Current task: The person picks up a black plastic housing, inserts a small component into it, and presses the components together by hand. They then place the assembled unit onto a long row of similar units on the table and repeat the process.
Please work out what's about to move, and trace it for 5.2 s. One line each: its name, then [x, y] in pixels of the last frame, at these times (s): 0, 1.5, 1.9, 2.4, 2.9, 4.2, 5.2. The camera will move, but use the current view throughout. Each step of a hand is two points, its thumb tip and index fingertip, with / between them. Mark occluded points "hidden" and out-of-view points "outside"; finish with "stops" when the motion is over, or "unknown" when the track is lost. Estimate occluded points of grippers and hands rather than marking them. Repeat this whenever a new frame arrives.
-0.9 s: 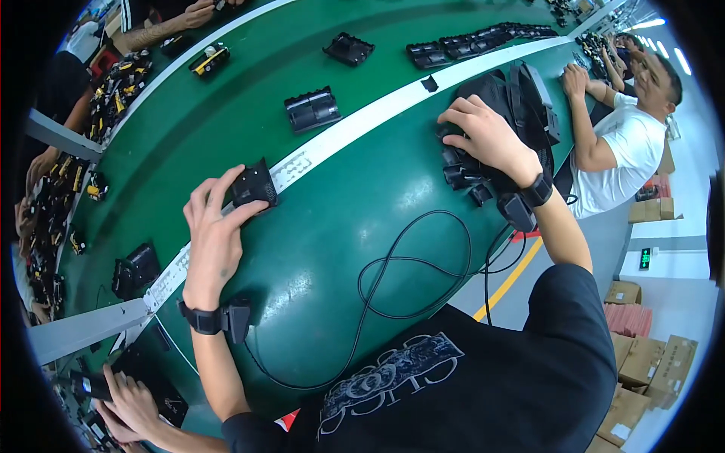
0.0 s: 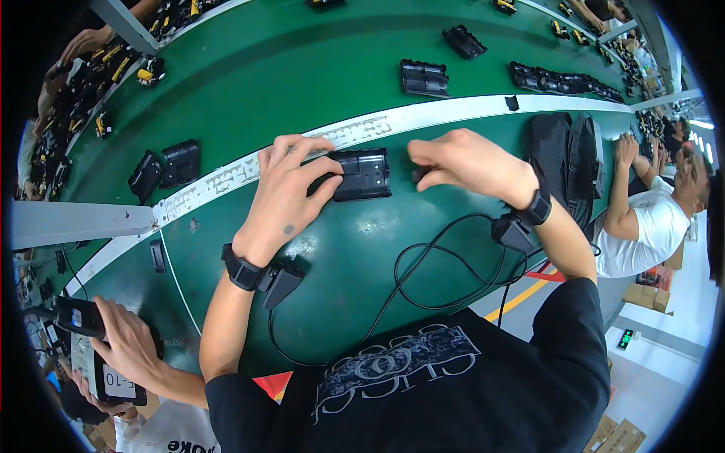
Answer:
black plastic housing: [358, 174] [352, 177] [356, 180] [357, 175] [354, 92] [365, 171] [352, 175]
small black component: [420, 173] [363, 166] hidden hidden hidden hidden hidden
left hand: [333, 182]/[334, 173] [342, 184]/[335, 178] [342, 186]/[337, 180] [343, 180]/[334, 172] [344, 103]/[336, 97] [343, 206]/[351, 192] [332, 209]/[334, 197]
right hand: [421, 192]/[432, 161] [376, 178]/[385, 168] [378, 188]/[389, 175] [375, 176]/[377, 164] [453, 63]/[444, 50] [487, 176]/[497, 158] [392, 180]/[394, 166]

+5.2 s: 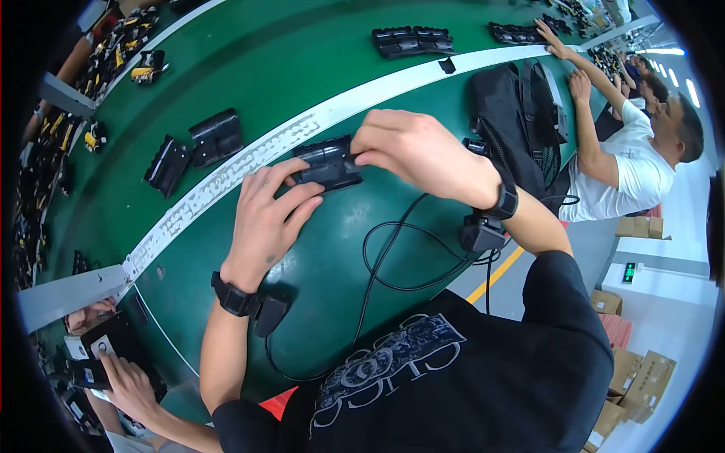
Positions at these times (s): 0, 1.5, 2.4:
black plastic housing: [326, 164] [320, 129] [337, 45]
black plastic housing: [215, 137] [215, 137] [277, 101]
left hand: [314, 203]/[313, 190] [312, 154]/[309, 146] [269, 139]/[269, 104]
right hand: [367, 160]/[366, 146] [360, 134]/[362, 112] [457, 161]/[461, 145]

